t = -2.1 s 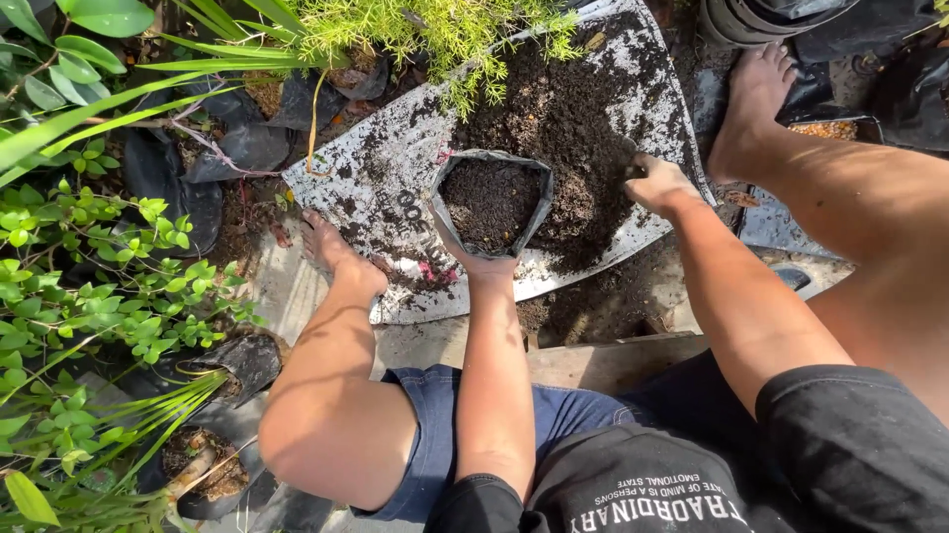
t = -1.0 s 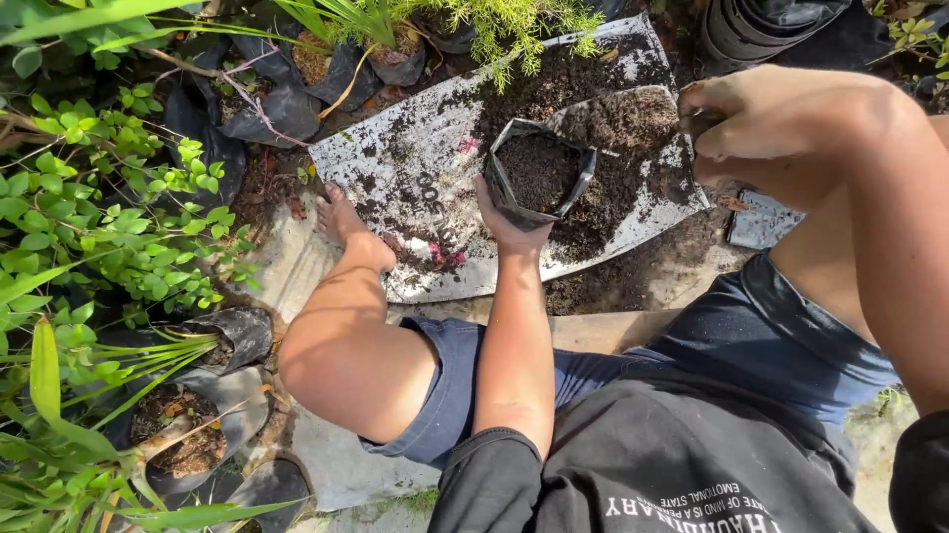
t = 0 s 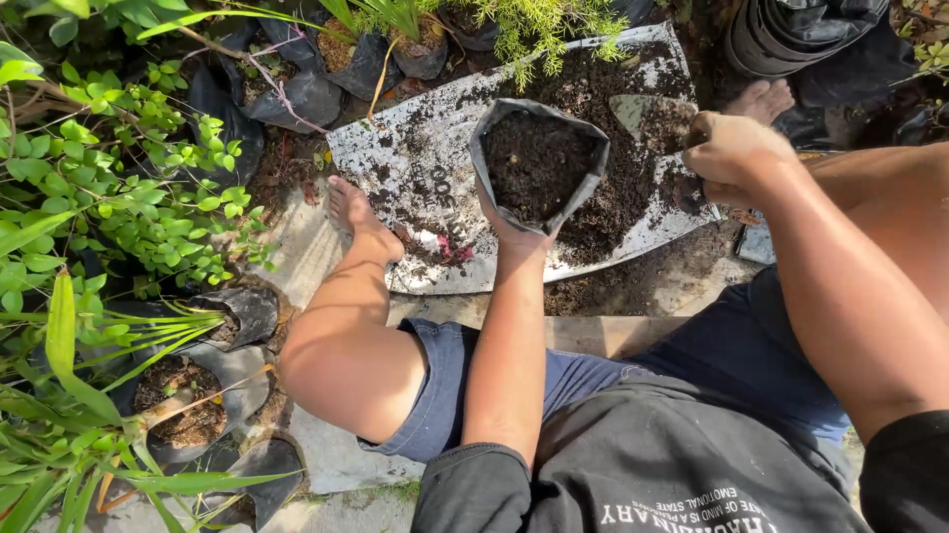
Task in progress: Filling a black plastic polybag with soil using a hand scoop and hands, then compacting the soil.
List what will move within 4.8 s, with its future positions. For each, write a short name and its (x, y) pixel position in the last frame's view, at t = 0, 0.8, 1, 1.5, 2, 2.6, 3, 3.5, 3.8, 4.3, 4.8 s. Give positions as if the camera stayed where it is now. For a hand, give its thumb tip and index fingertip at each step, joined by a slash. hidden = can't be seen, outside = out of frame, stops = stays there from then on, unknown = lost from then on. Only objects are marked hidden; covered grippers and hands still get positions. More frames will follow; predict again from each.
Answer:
black plastic polybag with soil: (538, 164) (516, 230) (519, 237) (540, 232) (537, 237) (529, 213) (525, 214) (520, 211) stops
hand scoop with wooden handle: (667, 126) (571, 159) stops
left hand: (483, 164)/(522, 135) (446, 228)/(484, 199) (454, 223)/(494, 196) (482, 220)/(523, 197) (481, 215)/(523, 191) (462, 215)/(502, 189) (457, 216)/(489, 189) stops
right hand: (708, 160)/(700, 131) (575, 124)/(578, 115) (537, 200)/(542, 236) (540, 254)/(520, 223) (508, 232)/(518, 221) (487, 312)/(482, 230) (496, 315)/(479, 226) (490, 304)/(477, 219) (494, 302)/(475, 215) (495, 304)/(476, 218) (497, 299)/(477, 224)

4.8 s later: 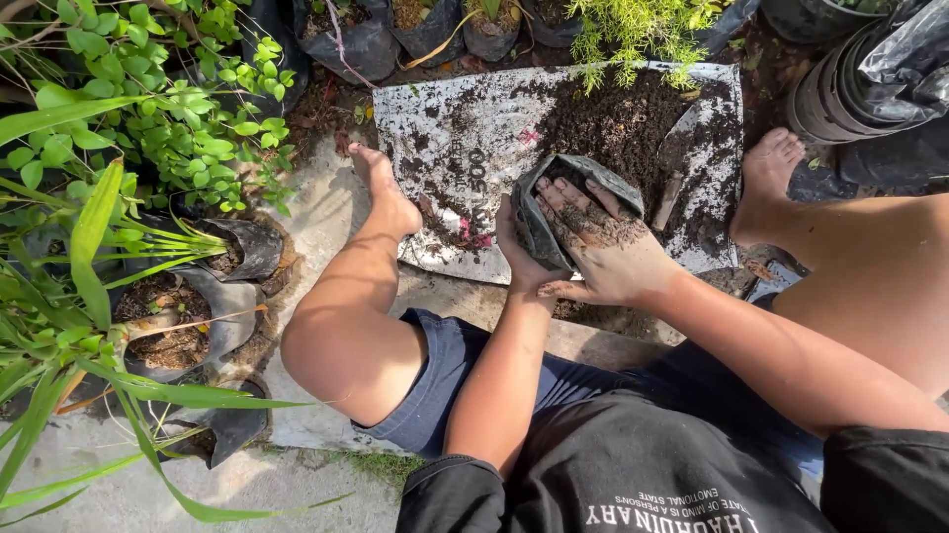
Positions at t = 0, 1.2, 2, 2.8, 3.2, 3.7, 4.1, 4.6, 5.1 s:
black plastic polybag with soil: (572, 207) (574, 187) (563, 176) (574, 178) (570, 183) (594, 176) (576, 188) (575, 172) (555, 180)
left hand: (504, 198)/(537, 180) (505, 183)/(538, 167) (501, 162)/(551, 146) (504, 176)/(545, 156) (506, 179)/(536, 163) (523, 189)/(537, 184) (516, 156)/(570, 154) (498, 158)/(548, 159) (510, 176)/(541, 158)
right hand: (541, 292)/(538, 212) (544, 256)/(549, 206) (621, 211)/(587, 208) (535, 254)/(550, 182) (537, 251)/(543, 187) (552, 232)/(546, 202) (558, 271)/(549, 234) (555, 233)/(548, 206) (547, 255)/(540, 194)

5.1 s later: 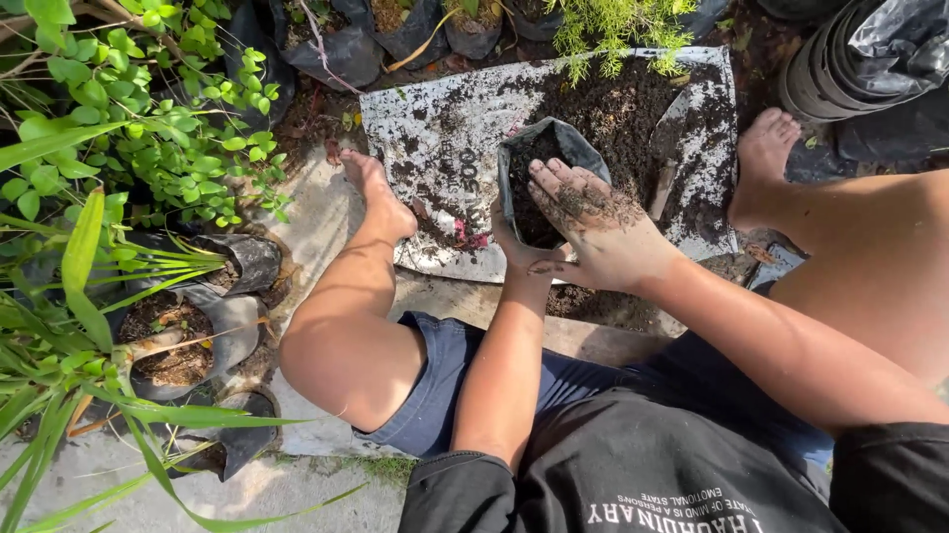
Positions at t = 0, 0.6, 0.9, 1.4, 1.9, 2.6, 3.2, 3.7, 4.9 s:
black plastic polybag with soil: (549, 178) (565, 177) (557, 193) (549, 193) (556, 185) (562, 187) (562, 183) (557, 185) (603, 230)
left hand: (503, 177)/(534, 156) (503, 176)/(544, 164) (492, 173)/(543, 162) (484, 177)/(533, 158) (495, 174)/(526, 159) (491, 157)/(539, 153) (498, 175)/(536, 142) (504, 179)/(548, 149) (561, 157)/(604, 182)
right hand: (540, 254)/(528, 194) (556, 240)/(541, 218) (538, 260)/(534, 209) (545, 243)/(536, 191) (549, 250)/(533, 192) (537, 280)/(532, 194) (534, 263)/(528, 201) (537, 272)/(527, 216) (568, 199)/(576, 186)

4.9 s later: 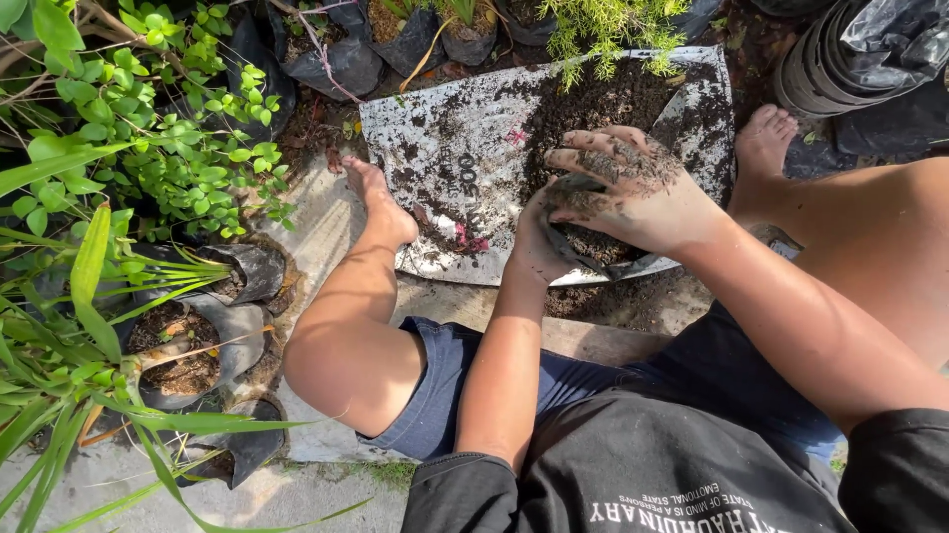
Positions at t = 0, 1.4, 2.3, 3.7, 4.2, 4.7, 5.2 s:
black plastic polybag with soil: (596, 231) (574, 160) (572, 131) (592, 107) (577, 99) (575, 121) (550, 127)
left hand: (551, 160)/(596, 184) (499, 143)/(545, 157) (511, 138)/(532, 119) (546, 100)/(538, 91) (576, 95)/(590, 94) (611, 160)/(602, 132) (529, 110)/(522, 76)
right hand: (557, 203)/(563, 189) (558, 191)/(556, 200) (617, 57)/(614, 66) (644, 49)/(614, 70) (631, 63)/(594, 86) (638, 77)/(593, 101) (602, 63)/(557, 92)

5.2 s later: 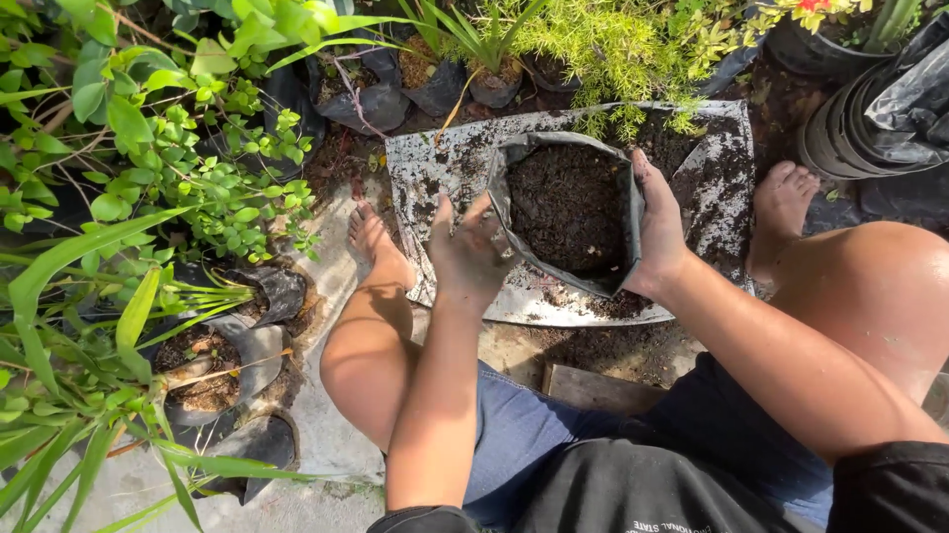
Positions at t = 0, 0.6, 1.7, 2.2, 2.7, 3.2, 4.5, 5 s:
black plastic polybag with soil: (568, 210) (572, 235) (579, 222) stops
left hand: (547, 216)/(543, 174) (501, 208)/(553, 190) (498, 203)/(555, 182) (502, 194)/(559, 188) (502, 188)/(551, 187) (500, 193)/(557, 181) (504, 196)/(551, 183) (497, 198)/(546, 183)
right hand: (620, 158)/(577, 176) (659, 134)/(643, 125) (523, 305)/(548, 211) (516, 329)/(532, 249) (521, 325)/(529, 239) (525, 309)/(535, 223) (528, 304)/(536, 237) (527, 304)/(539, 230)

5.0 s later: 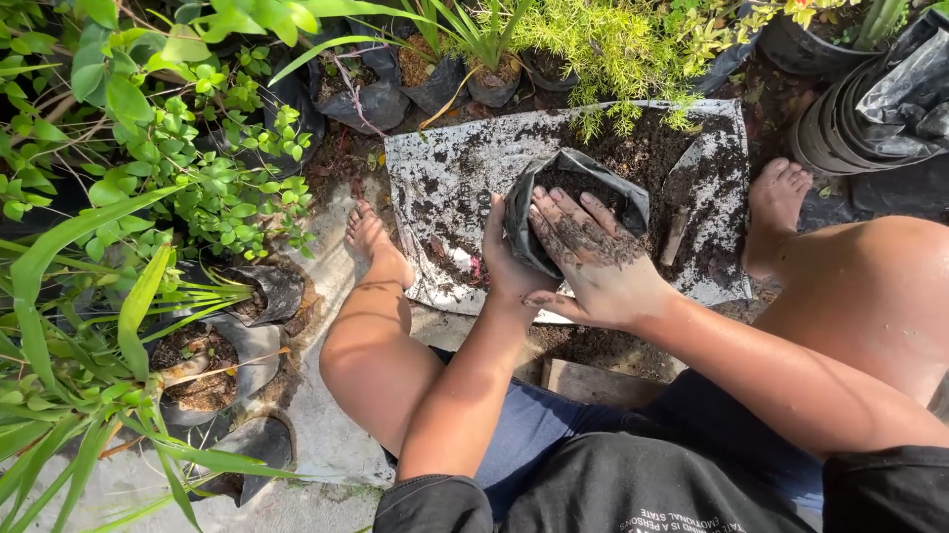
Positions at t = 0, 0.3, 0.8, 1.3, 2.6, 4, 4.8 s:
left hand: (494, 191)/(542, 176) (492, 191)/(540, 177) (476, 186)/(509, 170) (506, 189)/(548, 169) (506, 190)/(552, 179) (499, 189)/(546, 172) (493, 180)/(542, 166)
right hand: (524, 295)/(536, 222) (522, 287)/(532, 222) (563, 277)/(551, 243) (657, 164)/(668, 153) (548, 295)/(560, 192) (556, 283)/(558, 197) (525, 298)/(532, 223)

